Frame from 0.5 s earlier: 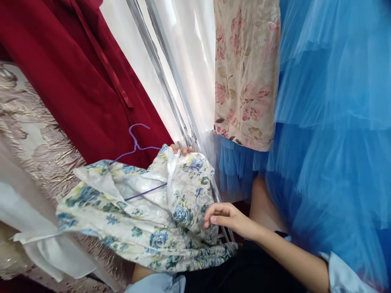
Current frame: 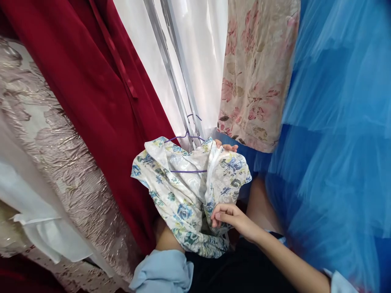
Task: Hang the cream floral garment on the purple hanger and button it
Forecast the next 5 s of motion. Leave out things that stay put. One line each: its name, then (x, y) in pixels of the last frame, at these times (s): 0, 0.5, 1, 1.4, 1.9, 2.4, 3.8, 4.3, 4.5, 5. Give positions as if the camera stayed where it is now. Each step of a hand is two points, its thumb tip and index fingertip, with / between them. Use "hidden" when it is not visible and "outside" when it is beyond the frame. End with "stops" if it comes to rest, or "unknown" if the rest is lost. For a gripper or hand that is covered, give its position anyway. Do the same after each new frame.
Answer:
cream garment with blue floral print: (191, 199) (196, 195) (199, 191) (201, 188) (201, 186) (199, 188) (207, 184) (205, 212) (208, 231) (229, 201)
right hand: (215, 216)/(212, 222) (211, 212)/(213, 208) (215, 210)/(215, 214) (216, 215)/(217, 219) (214, 214)/(218, 223) (196, 158)/(197, 166) (205, 208)/(208, 212) (212, 228)/(213, 220) unknown

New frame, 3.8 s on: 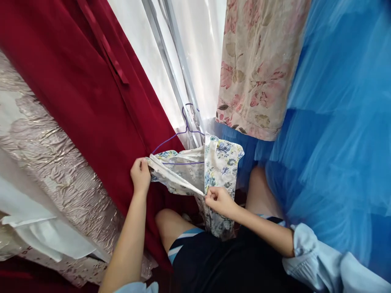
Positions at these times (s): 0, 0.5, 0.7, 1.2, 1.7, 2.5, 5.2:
cream garment with blue floral print: (208, 175) (207, 202) (212, 221) (232, 190) (212, 182) (201, 175) (203, 183)
left hand: (145, 160)/(148, 161) (196, 182)/(198, 186) (217, 185)/(219, 188) (203, 199)/(205, 197) (157, 185)/(160, 179) (160, 147)/(164, 142) unknown
right hand: (207, 199)/(210, 202) (215, 218)/(215, 210) unknown

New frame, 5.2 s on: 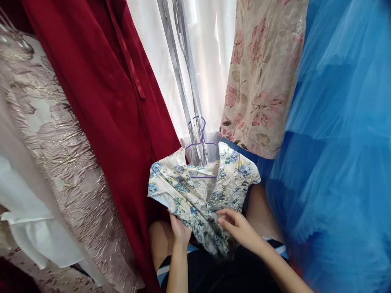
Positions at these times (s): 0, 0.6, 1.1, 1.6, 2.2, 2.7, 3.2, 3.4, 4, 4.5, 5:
cream garment with blue floral print: (203, 195) (203, 193) (210, 188) (209, 189) (207, 188) (210, 195) (207, 186) (209, 187) (232, 190) (228, 231) (233, 223)
right hand: (218, 217)/(215, 214) (213, 205)/(214, 208) (211, 217)/(214, 223) (211, 179)/(214, 190) (208, 156)/(208, 161) (210, 156)/(211, 163) (210, 190)/(216, 196) (216, 205)/(220, 211) (220, 218)/(223, 222) (219, 223)/(216, 211) (231, 192)/(232, 198)

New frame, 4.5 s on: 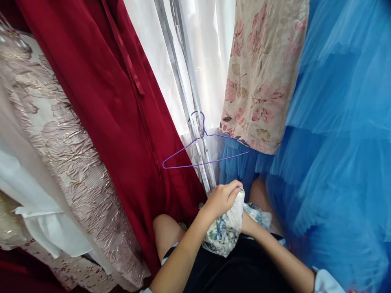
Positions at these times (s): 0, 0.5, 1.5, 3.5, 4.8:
cream garment with blue floral print: (227, 224) (232, 216) (204, 196) (217, 192) hidden
left hand: (239, 191)/(245, 191) (225, 203)/(230, 196) (158, 185)/(162, 183) (182, 155)/(183, 152) unknown
right hand: (220, 217)/(216, 205) (230, 187)/(231, 193) (226, 165)/(226, 169) unknown

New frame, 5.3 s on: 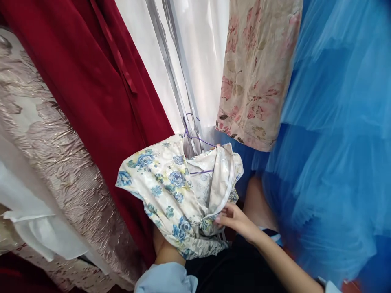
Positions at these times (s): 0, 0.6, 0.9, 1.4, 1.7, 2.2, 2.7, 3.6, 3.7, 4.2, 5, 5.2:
cream garment with blue floral print: (180, 199) (191, 188) (197, 183) (197, 183) (197, 183) (198, 178) (197, 187) (201, 186) (198, 186) (199, 178) (213, 217) (226, 213)
right hand: (214, 221)/(212, 214) (208, 213)/(209, 209) (216, 208)/(218, 213) (216, 210)/(218, 213) (218, 214)/(222, 218) (217, 213)/(219, 218) (205, 169)/(209, 173) (200, 153)/(201, 158) (200, 160)/(199, 165) (207, 187)/(210, 192) (213, 195)/(213, 200) (229, 184)/(228, 188)

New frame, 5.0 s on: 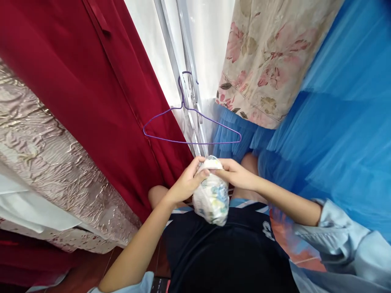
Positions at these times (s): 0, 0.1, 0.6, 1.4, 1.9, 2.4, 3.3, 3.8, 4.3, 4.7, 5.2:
cream garment with blue floral print: (211, 194) (224, 190) (215, 175) (200, 159) (201, 167) (197, 165) (144, 211) (184, 188) (200, 169) (196, 165) (183, 163)
purple wire hanger: (183, 110) (183, 110) (183, 110) (183, 110) (183, 110) (183, 110) (121, 141) (165, 119) (208, 99) (202, 96) (200, 116)
left hand: (210, 171)/(212, 168) (210, 183)/(211, 180) (182, 181)/(177, 187) (150, 129)/(155, 124) (163, 121)/(165, 118) (162, 122)/(164, 123) (148, 133)/(153, 131) unknown
right hand: (211, 172)/(211, 177) (230, 162)/(228, 166) (227, 121)/(223, 122) (221, 128)/(219, 127) (224, 129)/(228, 131) (217, 112)/(224, 115) (176, 254)/(146, 195) (243, 133)/(237, 129) (246, 117)/(241, 118) (243, 112)/(240, 113) (239, 135)/(242, 134)

